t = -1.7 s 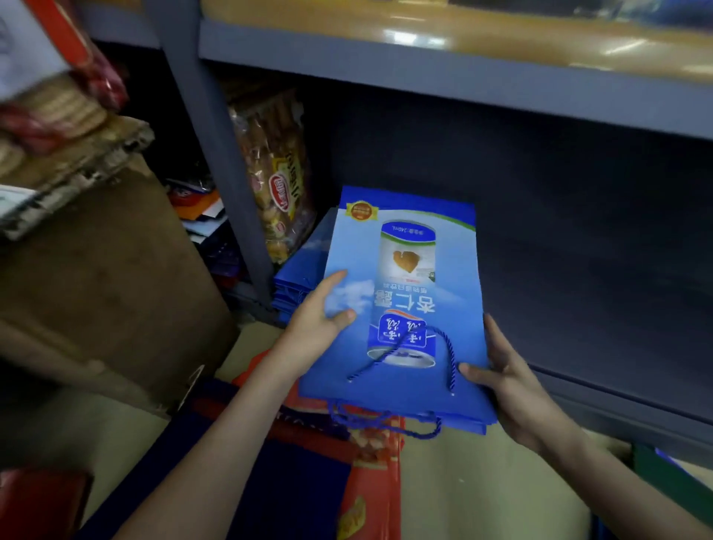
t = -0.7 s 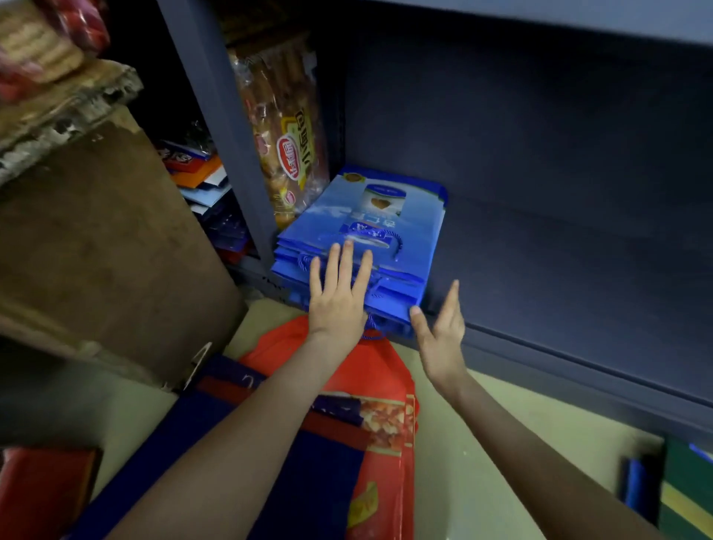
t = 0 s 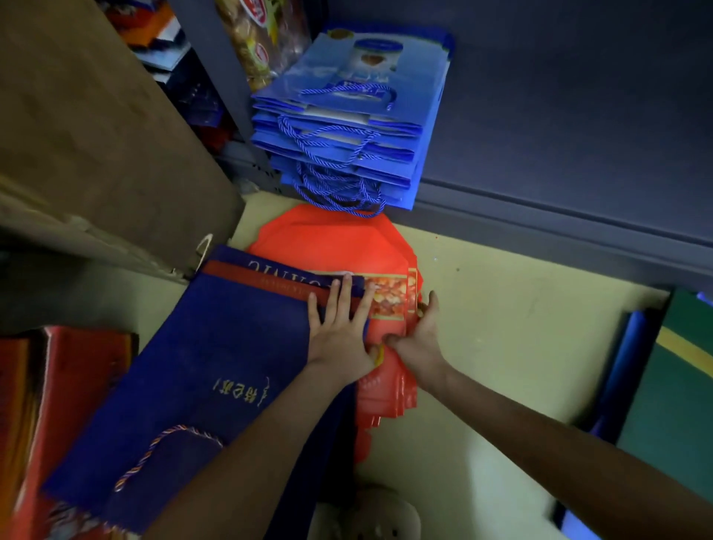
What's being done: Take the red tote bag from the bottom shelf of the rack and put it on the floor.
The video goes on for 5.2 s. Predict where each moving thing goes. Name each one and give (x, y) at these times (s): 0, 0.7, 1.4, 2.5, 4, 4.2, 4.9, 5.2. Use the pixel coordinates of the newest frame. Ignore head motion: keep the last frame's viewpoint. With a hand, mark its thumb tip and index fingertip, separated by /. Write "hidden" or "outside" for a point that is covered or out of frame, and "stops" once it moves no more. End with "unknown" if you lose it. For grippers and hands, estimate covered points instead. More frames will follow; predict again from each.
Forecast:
stack of red tote bags: (368, 295) (369, 294) (360, 284) (367, 294) (366, 297) (366, 297) (438, 333) (525, 365)
navy tote bag with red stripe: (217, 395) (218, 406) (202, 440) (214, 413) (207, 405) (210, 406) (227, 412) (265, 374)
left hand: (381, 341)/(370, 278) (379, 330)/(366, 270) (304, 373)/(284, 317) (359, 372)/(378, 309) (381, 354)/(366, 320) (384, 354)/(366, 317) (405, 353)/(384, 312) (455, 340)/(418, 296)
right hand: (380, 338)/(421, 286) (387, 336)/(417, 283) (318, 368)/(375, 301) (385, 340)/(409, 281) (382, 342)/(395, 288) (380, 343)/(397, 286) (503, 371)/(506, 312) (612, 418)/(609, 352)

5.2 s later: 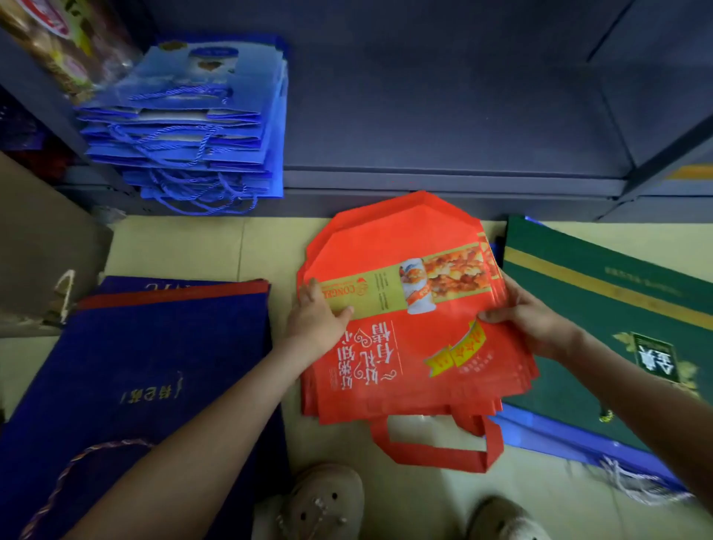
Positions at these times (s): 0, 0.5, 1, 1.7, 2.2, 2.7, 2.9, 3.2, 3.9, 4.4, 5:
stack of red tote bags: (410, 306) (404, 316) (393, 276) (380, 300) (393, 227) (373, 230) (376, 230) (397, 236) (400, 238) (419, 237) (430, 240)
left hand: (349, 304)/(309, 275) (356, 306)/(319, 286) (354, 274)/(277, 220) (377, 211)/(376, 186) (374, 207)/(400, 185) (378, 181)/(358, 143) (380, 176)/(362, 160) (370, 194)/(336, 155) (370, 221)/(333, 165) (381, 212)/(365, 183) (430, 226)/(408, 183)
right hand: (476, 324)/(466, 275) (462, 319)/(483, 293) (460, 299)/(465, 262) (453, 296)/(460, 247) (467, 212)/(532, 94) (440, 191)/(432, 153) (436, 190)/(444, 177) (464, 188)/(467, 165) (444, 199)/(469, 127) (426, 184)/(432, 171) (448, 202)/(432, 169)

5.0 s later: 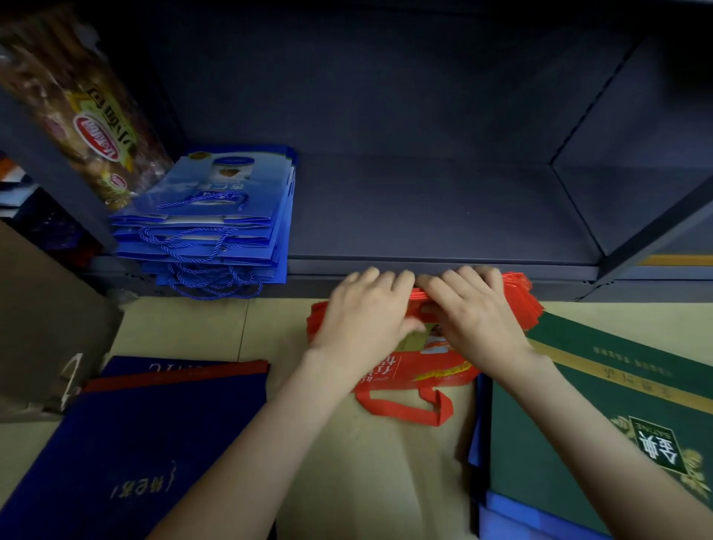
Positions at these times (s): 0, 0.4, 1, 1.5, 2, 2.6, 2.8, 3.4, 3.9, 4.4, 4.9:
stack of red tote bags: (421, 334) (421, 329) (401, 312) (401, 322) (405, 328) (410, 336) (424, 313) (386, 288) (407, 292) (402, 304) (387, 305)
left hand: (420, 322)/(399, 286) (385, 295)/(360, 300) (345, 327)/(317, 269) (362, 339)/(324, 285) (407, 309)/(384, 269) (406, 330)/(377, 306) (390, 306)/(328, 233) (312, 288)/(272, 263) (323, 320)/(303, 292) (332, 302)/(300, 280) (333, 301)/(303, 259)
right hand: (435, 301)/(420, 273) (479, 297)/(519, 236) (409, 285)/(402, 267) (412, 325)/(400, 248) (413, 320)/(414, 273) (420, 337)/(429, 316) (446, 296)/(464, 286) (466, 314)/(448, 296) (457, 331)/(460, 304) (464, 318)/(480, 284) (453, 313)/(480, 270)

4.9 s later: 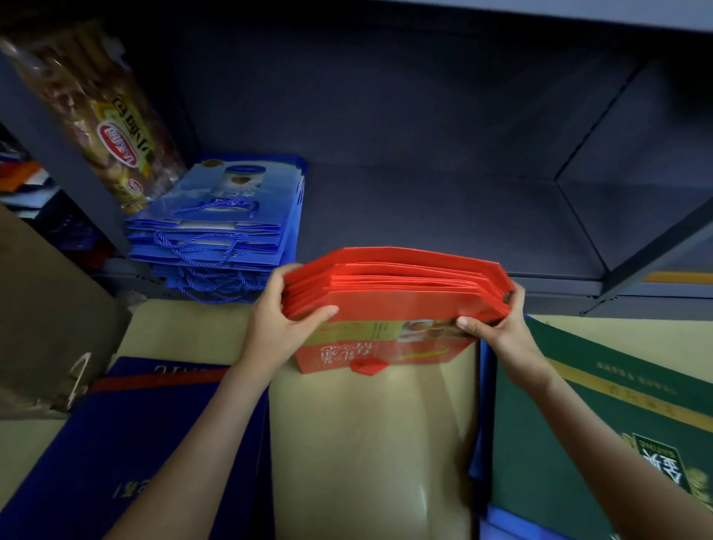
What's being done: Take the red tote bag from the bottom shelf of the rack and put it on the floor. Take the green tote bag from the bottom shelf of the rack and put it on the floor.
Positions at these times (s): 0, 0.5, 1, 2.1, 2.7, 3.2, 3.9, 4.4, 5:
stack of red tote bags: (392, 314) (389, 314) (386, 313) (394, 250) (383, 244) (379, 222) (378, 216) (373, 209) (373, 209)
green tote bag bunched with blue bags: (624, 434) (624, 434) (624, 434) (624, 434) (624, 434) (624, 434) (624, 434) (624, 434) (639, 467)
left hand: (339, 309)/(311, 267) (373, 299)/(352, 232) (348, 297)/(320, 249) (344, 211)/(315, 199) (368, 342)/(374, 301) (353, 272)/(358, 255) (365, 270)/(349, 254) (427, 321)/(426, 286) (528, 470)/(494, 397)
right hand: (456, 324)/(484, 281) (452, 307)/(490, 243) (446, 297)/(456, 246) (412, 327)/(400, 260) (401, 311)/(395, 276) (423, 279)/(404, 250) (422, 288)/(442, 248) (460, 335)/(469, 280) (565, 522)/(580, 463)

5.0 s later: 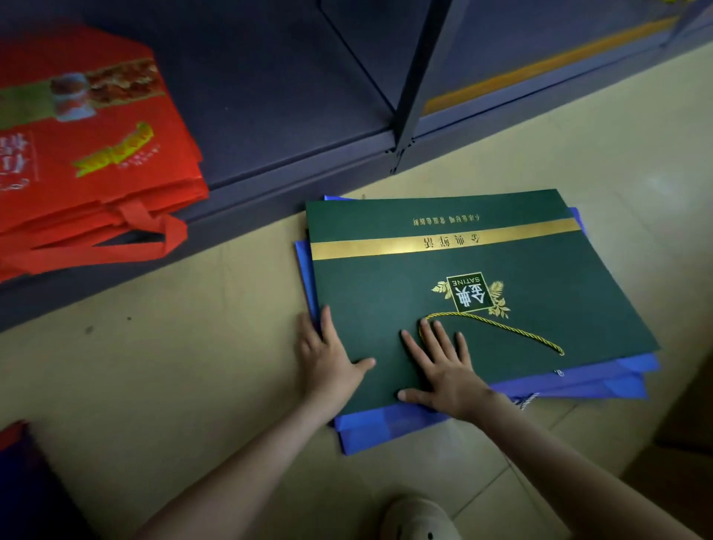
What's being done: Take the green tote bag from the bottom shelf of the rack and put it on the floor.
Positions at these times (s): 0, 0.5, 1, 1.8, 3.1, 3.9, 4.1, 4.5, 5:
green tote bag bunched with blue bags: (468, 292) (407, 348) (314, 399) (323, 369) (204, 367) (32, 265) outside (56, 137) (123, 154)
left hand: (372, 356)/(323, 305) (299, 408)/(252, 344) (237, 364)/(211, 308) (293, 330)/(271, 259) (200, 242)/(135, 193) (137, 130)/(99, 100) (37, 110)/outside (37, 133)/outside (191, 289)/(172, 227)
right hand: (400, 394)/(412, 325) (343, 454)/(342, 375) (323, 349)/(321, 284) (327, 316)/(322, 248) (359, 196)/(372, 165) (292, 115)/(256, 32) (261, 205)/(176, 114) (294, 300)/(231, 215) (288, 252)/(226, 205)

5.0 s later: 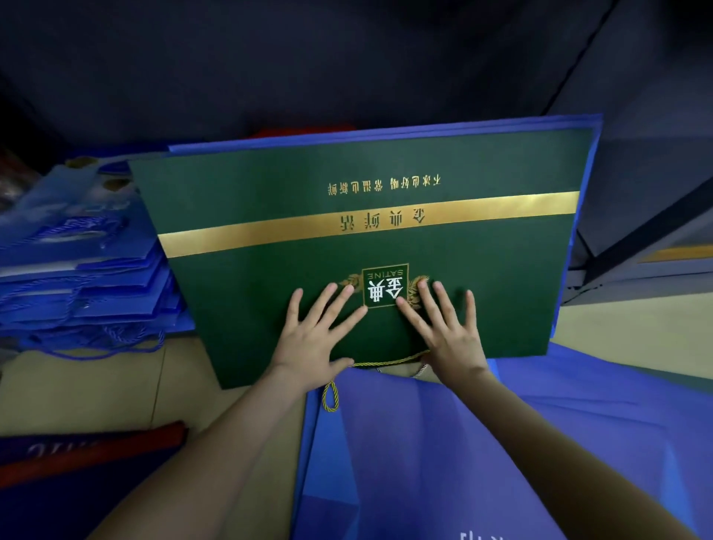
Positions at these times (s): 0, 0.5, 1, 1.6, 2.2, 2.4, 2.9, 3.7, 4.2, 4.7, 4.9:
green tote bag bunched with blue bags: (377, 254) (379, 244) (364, 240) (377, 244) (366, 229) (367, 225) (377, 254) (422, 160) (388, 153) (399, 216) (400, 220)
left hand: (348, 361)/(357, 302) (372, 340)/(365, 279) (387, 357)/(364, 281) (371, 326)/(381, 295) (351, 299)/(368, 261) (347, 301)/(344, 290) (370, 378)/(366, 312) (414, 220)/(423, 196) (403, 201)/(414, 172) (395, 300)/(403, 272) (372, 317)/(397, 269)
right hand: (438, 354)/(406, 296) (426, 347)/(393, 307) (434, 313)/(387, 300) (469, 309)/(437, 268) (434, 403)/(417, 310) (408, 383)/(430, 296) (448, 328)/(433, 291) (522, 192)/(488, 169) (506, 162)/(476, 139) (508, 250)/(471, 230) (519, 248)/(483, 224)

